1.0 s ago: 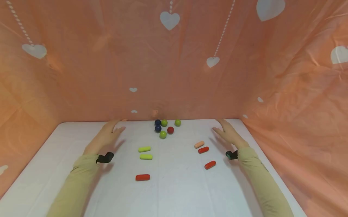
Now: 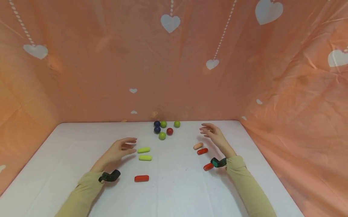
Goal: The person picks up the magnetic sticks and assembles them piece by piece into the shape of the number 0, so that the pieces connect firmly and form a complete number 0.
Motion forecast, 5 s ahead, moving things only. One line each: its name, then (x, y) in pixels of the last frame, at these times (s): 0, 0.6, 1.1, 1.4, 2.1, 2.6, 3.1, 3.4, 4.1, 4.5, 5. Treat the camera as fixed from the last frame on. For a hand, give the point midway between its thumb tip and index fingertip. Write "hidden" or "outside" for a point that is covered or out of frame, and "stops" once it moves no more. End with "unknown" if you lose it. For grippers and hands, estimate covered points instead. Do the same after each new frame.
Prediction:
lime green magnetic stick: (144, 150) (144, 150) (144, 149) (144, 148) (144, 147) (148, 145) (158, 148) (163, 147) (168, 146) stops
red magnetic ball: (170, 131) (170, 131) (170, 131) (170, 131) (170, 131) (173, 131) (181, 141) (180, 145) (176, 145) stops
left hand: (134, 146) (142, 148) (143, 149) (143, 149) (143, 148) (147, 146) (158, 148) (162, 147) (166, 146) (165, 146) (159, 145)
right hand: (200, 127) (183, 128) (174, 130) (170, 130) (166, 131) (170, 131) (178, 140) (176, 145) (173, 147) stops

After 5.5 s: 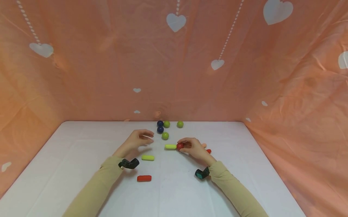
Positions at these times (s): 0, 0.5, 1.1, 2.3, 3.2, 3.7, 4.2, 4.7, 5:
green magnetic ball: (165, 136) (165, 136) (166, 136) (157, 146) (162, 146) stops
left hand: (151, 139) (160, 135) (165, 136) (157, 145) (160, 145) (158, 145) (147, 149) (146, 156) (149, 158)

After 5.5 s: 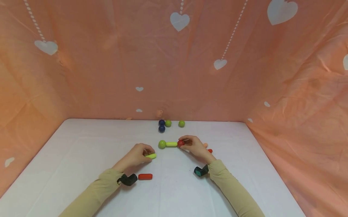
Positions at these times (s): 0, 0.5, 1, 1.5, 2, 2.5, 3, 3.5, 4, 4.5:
lime green magnetic stick: (151, 157) (155, 151) (160, 153) (162, 153) stops
left hand: (151, 157) (154, 150) (159, 152) (161, 152) (160, 151) (161, 151) (159, 150) (155, 132) (160, 127) (162, 130)

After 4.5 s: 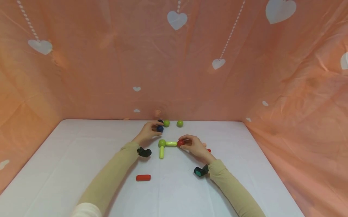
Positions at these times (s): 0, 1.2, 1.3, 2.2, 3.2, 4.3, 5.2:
dark blue magnetic ball: (160, 129) (152, 152) (153, 153) (157, 160) (157, 161) (160, 160) (160, 160)
left hand: (160, 130) (152, 152) (152, 153) (156, 159) (156, 160) (156, 159) (158, 158)
right hand: (177, 144) (177, 144) (177, 144) (177, 144) (158, 141) (157, 141) (162, 136)

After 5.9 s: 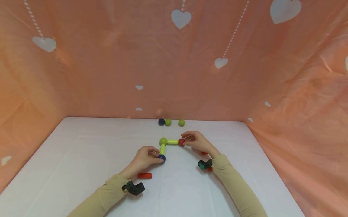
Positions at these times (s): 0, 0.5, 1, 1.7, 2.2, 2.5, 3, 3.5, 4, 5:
red magnetic stick: (145, 176) (145, 176) (145, 176) (145, 176) (145, 176) (147, 175) (157, 168) (161, 168) stops
left hand: (160, 157) (160, 155) (155, 154) (146, 169) (146, 176) (147, 175) (156, 167) (160, 167) stops
right hand: (180, 140) (180, 141) (180, 140) (180, 140) (180, 140) (180, 140) (179, 140) (179, 140) (179, 140) (207, 150)

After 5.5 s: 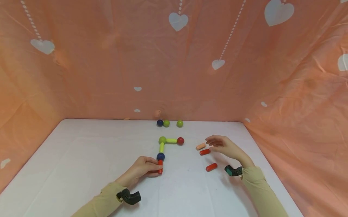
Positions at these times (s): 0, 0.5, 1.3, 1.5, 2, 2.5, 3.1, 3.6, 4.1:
green magnetic ball: (179, 124) (179, 124) (180, 124) (179, 126) (182, 126) (177, 153) (167, 178) (164, 179) (162, 179)
right hand: (206, 145) (189, 128) (178, 124) (177, 126) (178, 126) (175, 154) (164, 176) (162, 177) (160, 177)

